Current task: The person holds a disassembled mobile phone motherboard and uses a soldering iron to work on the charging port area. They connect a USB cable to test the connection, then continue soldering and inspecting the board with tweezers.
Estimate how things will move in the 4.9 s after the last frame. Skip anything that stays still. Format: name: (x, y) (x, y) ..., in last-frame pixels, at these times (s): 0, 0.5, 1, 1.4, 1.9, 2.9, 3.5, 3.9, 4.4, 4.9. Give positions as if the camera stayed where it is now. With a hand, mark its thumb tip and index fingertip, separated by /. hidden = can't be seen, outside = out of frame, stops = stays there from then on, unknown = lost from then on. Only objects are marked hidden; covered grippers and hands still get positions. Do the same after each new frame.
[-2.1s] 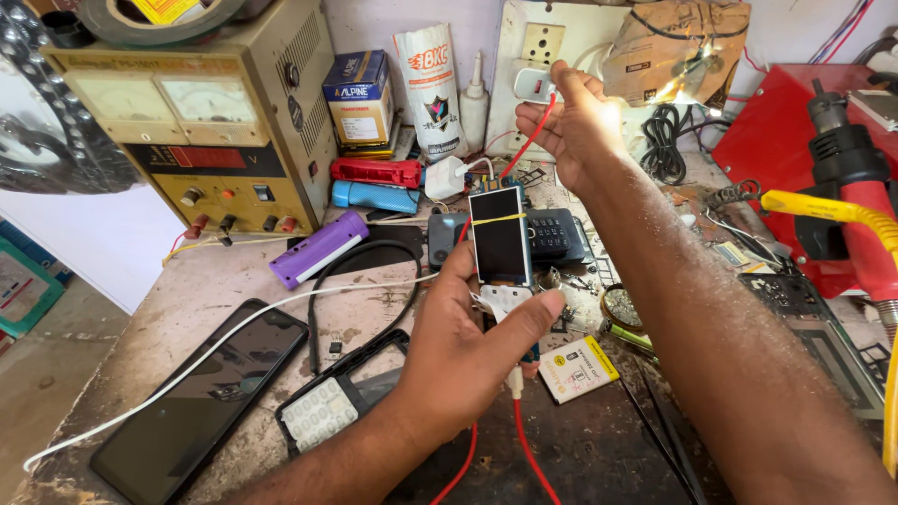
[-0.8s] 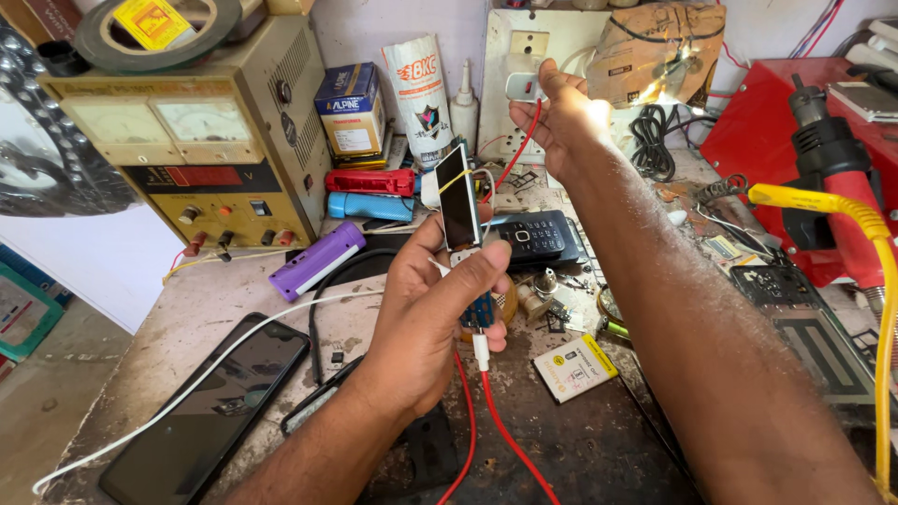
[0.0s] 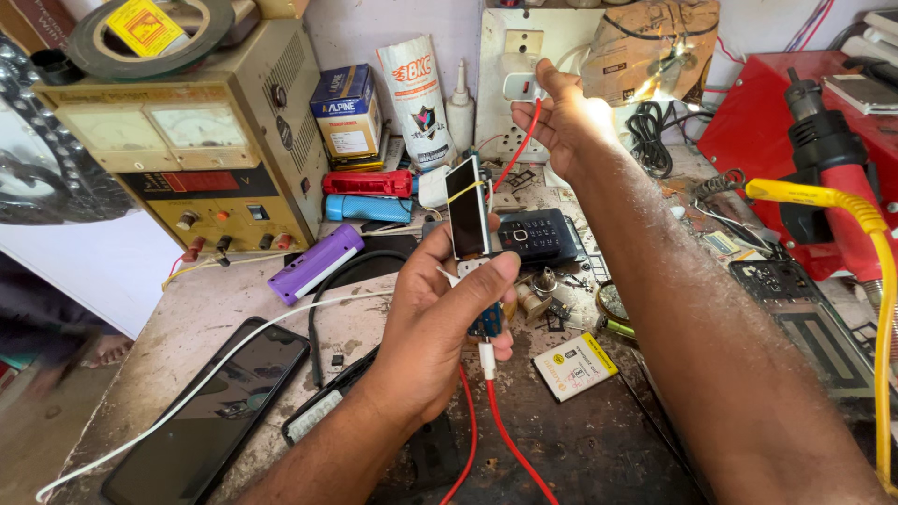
blue phone motherboard with screen: (476, 252) (477, 251) (482, 254) (481, 256) (492, 268) (491, 283) (510, 303) (518, 312) (518, 301) (531, 307)
red USB cable: (471, 418) (472, 415) (473, 414) (473, 415) (474, 429) (475, 442) (442, 307) (441, 310) (421, 309) (436, 310)
left hand: (505, 268)/(496, 233) (512, 261)/(503, 237) (517, 265)/(508, 240) (518, 263)/(508, 239) (541, 290)/(510, 240) (533, 302)/(504, 256) (556, 318)/(527, 298) (558, 326)/(535, 302) (520, 290)/(531, 286) (574, 350)/(542, 301)
right hand: (541, 62)/(541, 81) (542, 56)/(543, 77) (542, 55)/(545, 77) (539, 56)/(539, 77) (539, 58)/(543, 80) (537, 60)/(537, 83) (536, 59)/(538, 80) (535, 64)/(534, 82) (554, 100)/(551, 125) (670, 356)/(675, 339)

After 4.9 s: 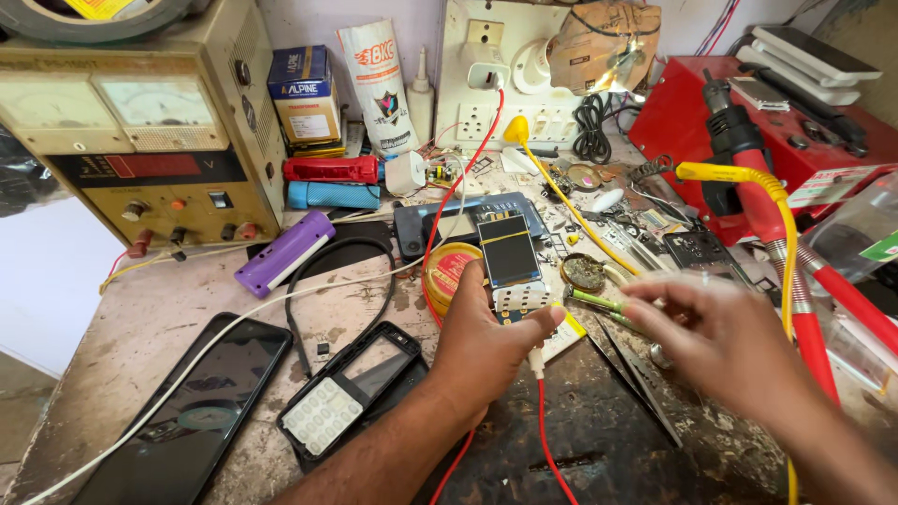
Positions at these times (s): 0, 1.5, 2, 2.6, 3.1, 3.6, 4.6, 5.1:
blue phone motherboard with screen: (516, 278) (514, 268) (519, 285) (510, 279) (522, 298) (516, 300) stops
black metal tweezers: (638, 382) (638, 355) (674, 386) (683, 393) (681, 415) (683, 392) (630, 386) (624, 387)
red USB cable: (425, 288) (424, 280) (424, 278) (422, 269) (425, 283) (418, 290) stops
left hand: (560, 313)/(524, 273) (519, 270)/(529, 231) (493, 256)/(564, 271) (462, 248)/(556, 266) (473, 265)/(568, 288) (445, 269)/(568, 299) (468, 275)/(542, 316) (456, 262)/(553, 297)
right hand: (633, 313)/(634, 299) (643, 373)/(653, 323) (654, 393)/(658, 343) (675, 386)/(649, 371) (642, 397)/(629, 388) (665, 386)/(650, 372) (580, 388)/(594, 379) (579, 388)/(594, 376)

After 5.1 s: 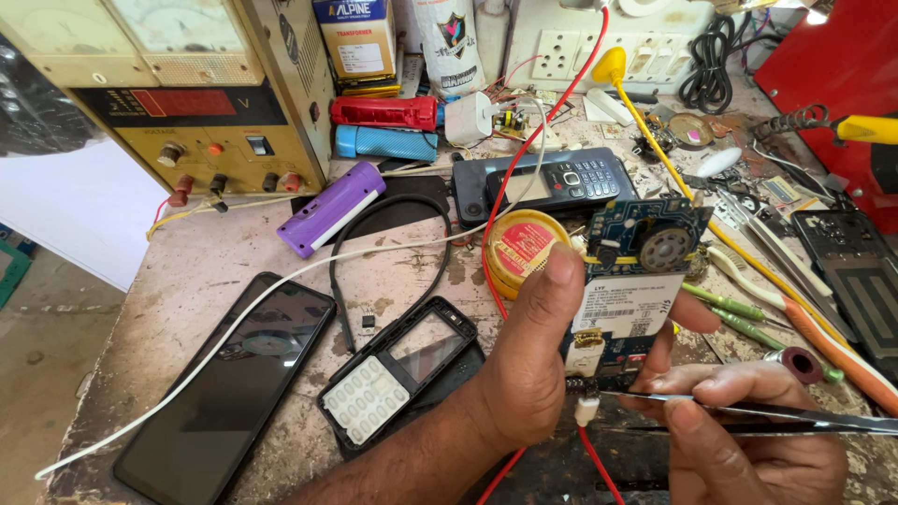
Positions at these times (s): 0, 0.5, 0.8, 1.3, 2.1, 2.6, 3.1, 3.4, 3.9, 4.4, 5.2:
blue phone motherboard with screen: (626, 302) (627, 303) (636, 309) (643, 313) (644, 315) (645, 317) (649, 318) (648, 322) (649, 320) (649, 320) (633, 312)
black metal tweezers: (751, 418) (764, 426) (760, 430) (765, 442) (758, 445) (754, 446) (753, 446) (748, 461) (750, 460) (750, 461) (737, 461)
left hand: (549, 245)/(679, 302) (548, 249)/(674, 316) (559, 262)/(682, 330) (569, 272)/(686, 329) (570, 265)/(684, 344) (567, 266)/(682, 332) (573, 271)/(685, 345) (573, 285)/(683, 334) (574, 280)/(681, 330) (575, 274)/(682, 349) (559, 274)/(669, 332)
right hand: (684, 409)/(709, 399) (682, 415)/(709, 408) (681, 420)/(711, 420) (684, 421)/(711, 421) (678, 422)/(701, 424) (679, 425)/(702, 424) (674, 421)/(698, 426) (669, 433)/(696, 428) (676, 435)/(703, 424) (673, 432)/(702, 424) (658, 432)/(687, 421)

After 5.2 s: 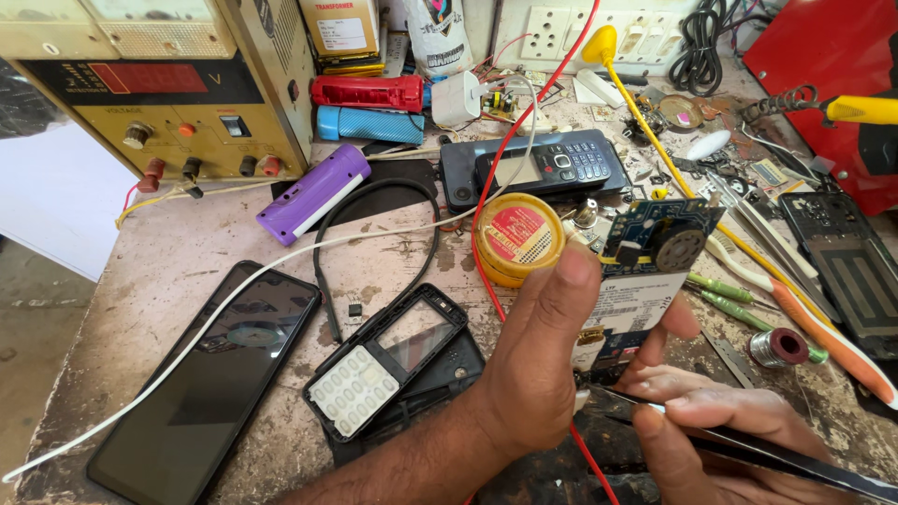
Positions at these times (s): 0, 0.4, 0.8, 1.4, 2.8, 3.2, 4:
blue phone motherboard with screen: (637, 295) (634, 293) (650, 303) (654, 307) (629, 299) (622, 293) (621, 290)
black metal tweezers: (737, 443) (736, 446) (746, 449) (748, 453) (737, 470) (746, 470) (731, 463)
red USB cable: (477, 262) (478, 261) (481, 260) (478, 258) (495, 255) (509, 237) (506, 240)
left hand: (561, 256)/(671, 314) (563, 248)/(676, 324) (569, 255)/(686, 330) (579, 269)/(688, 344) (564, 259)/(673, 312) (547, 260)/(654, 302) (544, 257)/(653, 302)
right hand: (656, 415)/(687, 404) (659, 413)/(692, 410) (682, 424)/(716, 406) (676, 418)/(706, 415) (654, 423)/(691, 416) (658, 415)/(685, 415) (649, 418)/(686, 413)

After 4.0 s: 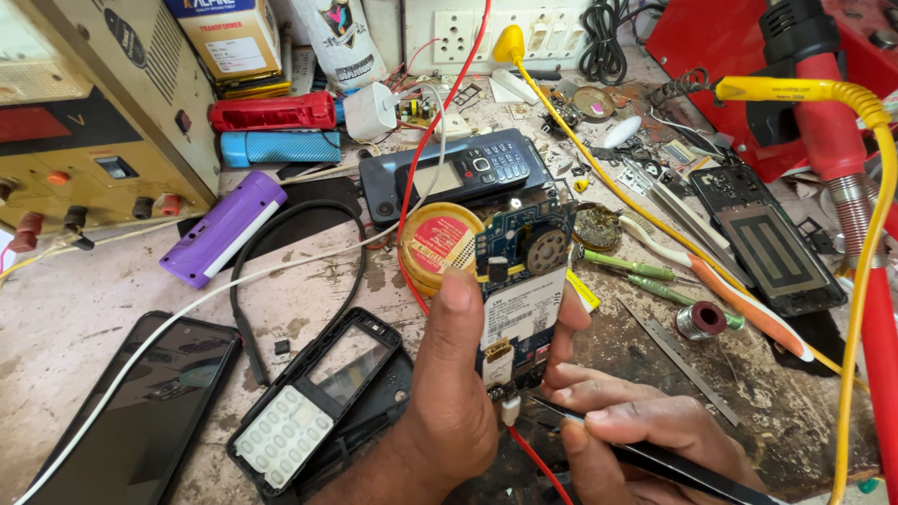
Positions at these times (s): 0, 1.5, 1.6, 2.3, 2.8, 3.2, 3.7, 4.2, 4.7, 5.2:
blue phone motherboard with screen: (522, 302) (530, 305) (527, 304) (508, 285) (506, 286) (508, 284) (512, 285) (511, 281) (507, 279) (521, 287)
black metal tweezers: (648, 454) (633, 459) (629, 459) (655, 441) (656, 443) (631, 436) hidden hidden hidden (669, 394)
red USB cable: (403, 267) (396, 269) (394, 269) (394, 264) (395, 266) (397, 268) (394, 271) (388, 270) (387, 277) (378, 280)
left hand: (439, 281)/(559, 306) (454, 286)/(572, 313) (448, 287)/(567, 307) (451, 262)/(540, 297) (438, 261)/(543, 298) (437, 248)/(555, 289) (443, 249)/(560, 288) (439, 248)/(559, 288) (431, 240)/(563, 282) (435, 254)/(580, 307)
right hand: (574, 420)/(603, 412) (571, 425)/(600, 417) (570, 421)/(597, 414) (561, 409)/(583, 408) (562, 406)/(583, 405) (638, 454)/(634, 433) (679, 457)/(677, 427) (673, 433)/(676, 396) (684, 435)/(688, 389) (695, 434)/(688, 377)

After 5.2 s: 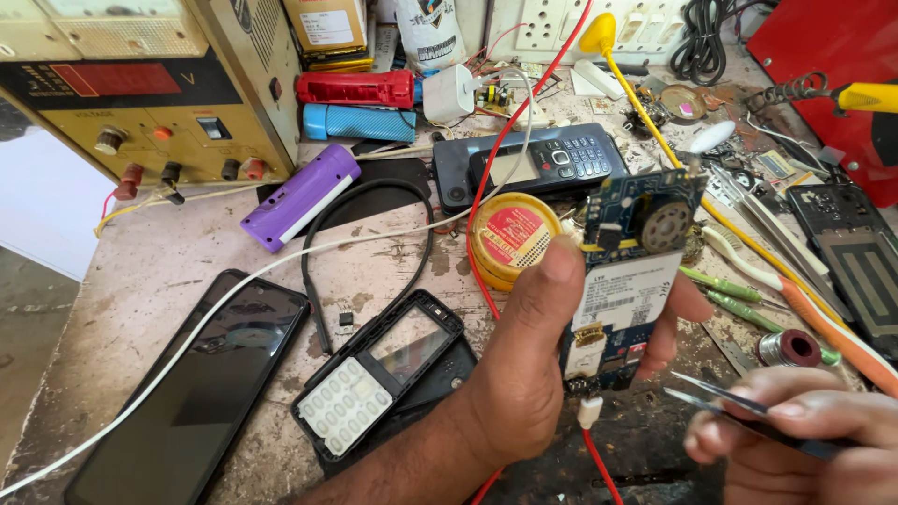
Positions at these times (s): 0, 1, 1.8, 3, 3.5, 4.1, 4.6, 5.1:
blue phone motherboard with screen: (626, 288) (678, 282) (698, 348) (582, 386) (575, 390) (575, 388) (573, 395) (574, 404)
black metal tweezers: (765, 424) (849, 412) outside (854, 444) (747, 449) (741, 421) (689, 477) (688, 472)
red USB cable: (471, 264) (486, 267) (497, 264) (486, 255) (482, 256) (477, 260) (472, 265) (469, 272)
left hand: (543, 242)/(683, 317) (603, 249)/(724, 284) (740, 484)/(750, 320) (644, 419)/(617, 345) (644, 416)/(612, 346) (646, 405)/(611, 343) (645, 409)/(609, 350) (626, 420)/(603, 367)
right hand: (794, 471)/(791, 408) (697, 405)/(775, 435) (778, 400)/(784, 420) (807, 430)/(812, 406) (716, 441)/(744, 430) (736, 414)/(763, 397) (728, 502)/(681, 486) (720, 497)/(677, 481)

